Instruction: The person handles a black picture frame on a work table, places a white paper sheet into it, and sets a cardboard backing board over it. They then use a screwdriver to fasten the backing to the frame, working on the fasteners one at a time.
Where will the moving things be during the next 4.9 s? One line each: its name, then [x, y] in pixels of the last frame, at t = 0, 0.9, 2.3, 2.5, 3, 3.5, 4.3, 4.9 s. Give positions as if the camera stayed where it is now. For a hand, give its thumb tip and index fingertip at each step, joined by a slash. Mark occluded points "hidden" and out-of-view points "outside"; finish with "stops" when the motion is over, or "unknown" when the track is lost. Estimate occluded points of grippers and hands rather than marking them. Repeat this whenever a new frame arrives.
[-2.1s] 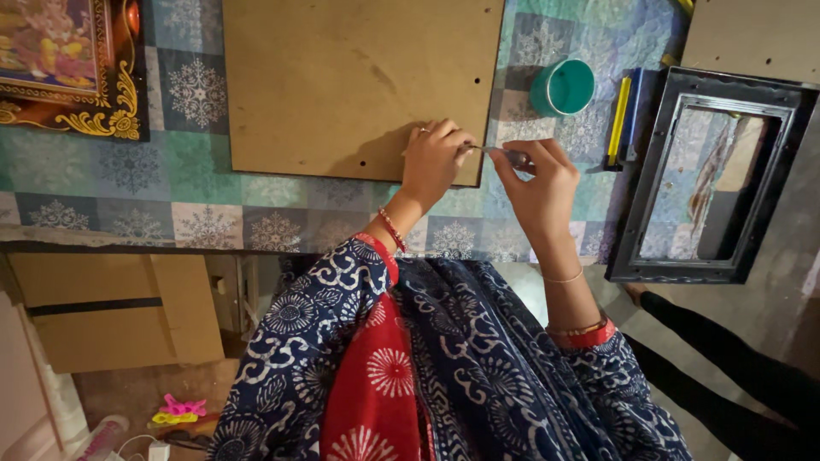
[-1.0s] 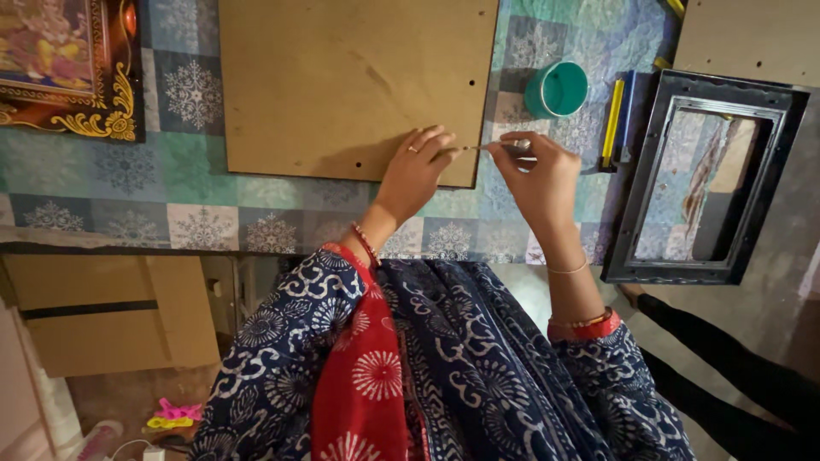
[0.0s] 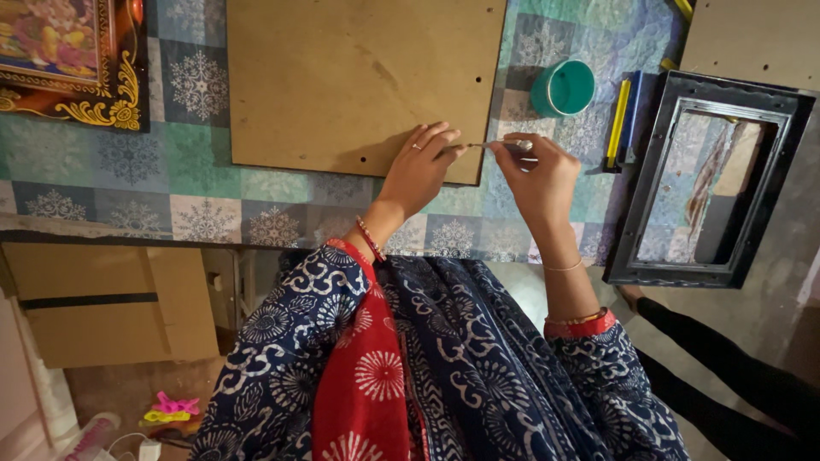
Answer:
left hand: [443, 162]/[461, 147] [453, 150]/[461, 143] [476, 142]/[480, 142] [472, 142]/[476, 141] [472, 139]/[474, 136] [472, 126]/[478, 126] [455, 145]/[460, 147] [450, 155]/[467, 143]

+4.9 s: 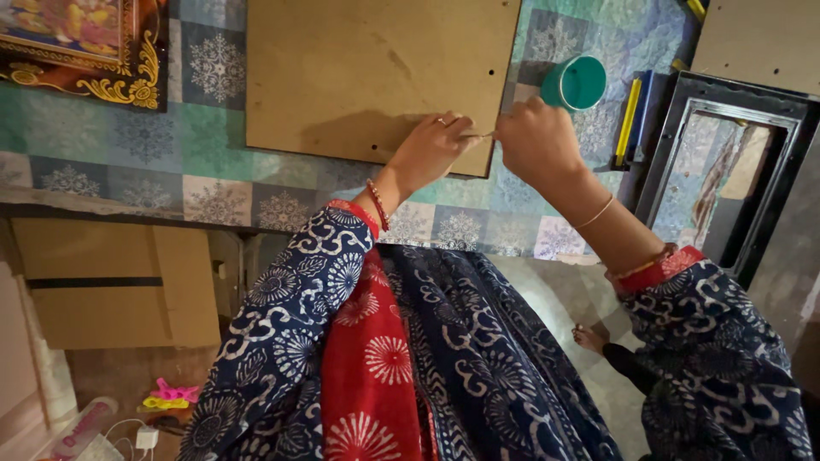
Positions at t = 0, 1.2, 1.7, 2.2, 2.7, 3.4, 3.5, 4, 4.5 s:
small metal screwdriver: [489, 134] [520, 116] [530, 29] [529, 33] [529, 34] [529, 33] [528, 33] [523, 34] [518, 36]
left hand: [459, 151]/[476, 139] [465, 161]/[478, 146] [480, 144]/[490, 115] [492, 88]/[495, 38] [492, 84]/[499, 40] stops
right hand: [504, 136]/[514, 138] [526, 118]/[538, 114] [548, 36]/[544, 32] [542, 39]/[537, 36] [545, 40]/[538, 37] [544, 38]/[537, 30] [542, 39]/[535, 30] [536, 43]/[530, 36] [537, 42]/[535, 37]

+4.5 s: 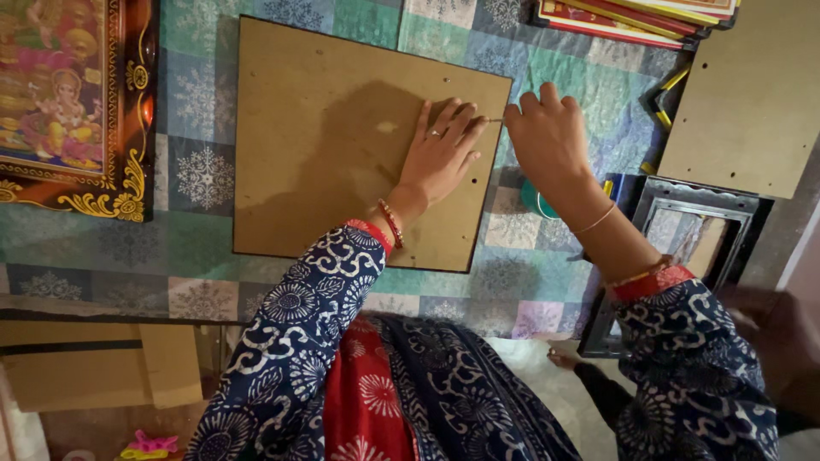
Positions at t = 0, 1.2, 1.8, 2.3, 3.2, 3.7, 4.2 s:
small metal screwdriver: [502, 120] [506, 117] [507, 117] [505, 121] [505, 118] [484, 78] [477, 80]
left hand: [475, 154]/[483, 120] [475, 151]/[478, 113] [474, 149]/[478, 113] [475, 151]/[479, 113] [476, 151]/[480, 113] [455, 137]/[440, 83] [463, 133]/[447, 81]
right hand: [520, 128]/[519, 124] [521, 124]/[525, 121] [522, 126]/[529, 126] [517, 131]/[528, 122] [513, 120]/[529, 121] [496, 87]/[492, 80] [487, 85]/[488, 81]

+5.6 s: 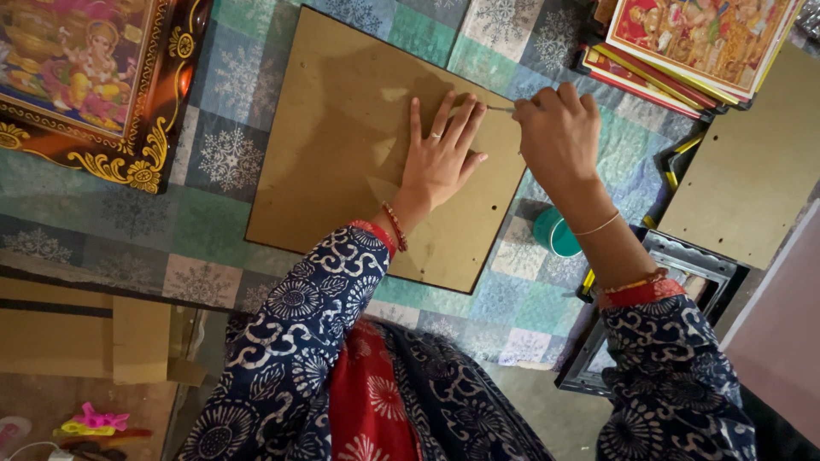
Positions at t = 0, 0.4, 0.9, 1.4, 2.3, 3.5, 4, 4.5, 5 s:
right hand: [519, 115]/[519, 111] [517, 116]/[519, 113] [523, 116]/[518, 110] [527, 111]/[523, 107] [521, 115]/[520, 98] [520, 116]/[521, 106] [508, 110]/[522, 108] [526, 110]/[513, 100] [518, 107]/[540, 113]

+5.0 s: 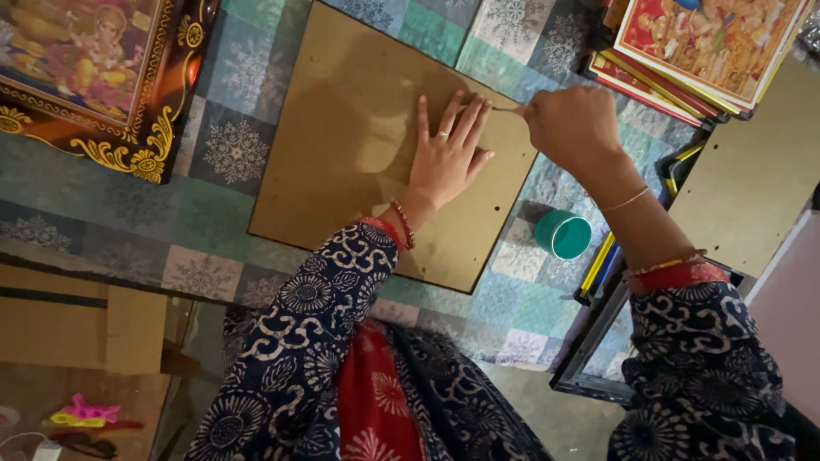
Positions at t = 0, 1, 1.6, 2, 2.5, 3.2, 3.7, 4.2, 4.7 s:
right hand: [521, 111]/[543, 118] [526, 117]/[533, 112] [531, 112]/[537, 118] [526, 113]/[537, 118] [527, 108]/[539, 112] [528, 115]/[532, 110] [524, 116]/[531, 107] [533, 117]/[542, 112] [538, 115]/[527, 103]

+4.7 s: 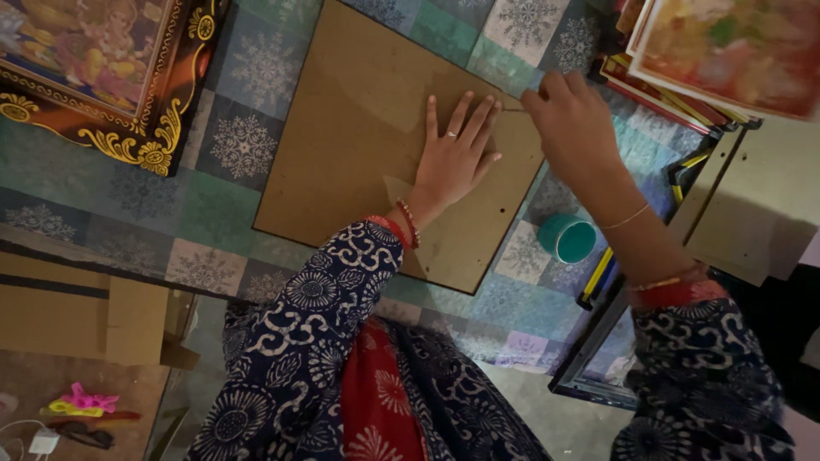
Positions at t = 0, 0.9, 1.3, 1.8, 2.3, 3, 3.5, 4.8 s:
small metal screwdriver: [521, 110] [521, 113] [524, 111] [527, 113] [529, 111] [531, 99] [526, 93] [520, 97]
left hand: [499, 157]/[496, 104] [495, 151]/[498, 108] [492, 145]/[497, 108] [492, 145]/[501, 102] [491, 146]/[499, 112] [492, 146]/[498, 111] [492, 145]/[496, 110] [487, 140]/[493, 109]
right hand: [545, 118]/[534, 106] [529, 125]/[533, 117] [532, 124]/[537, 118] [534, 119]/[545, 120] [539, 110]/[543, 112] [543, 92]/[551, 96] [536, 82]/[546, 85] [530, 99]/[530, 89]

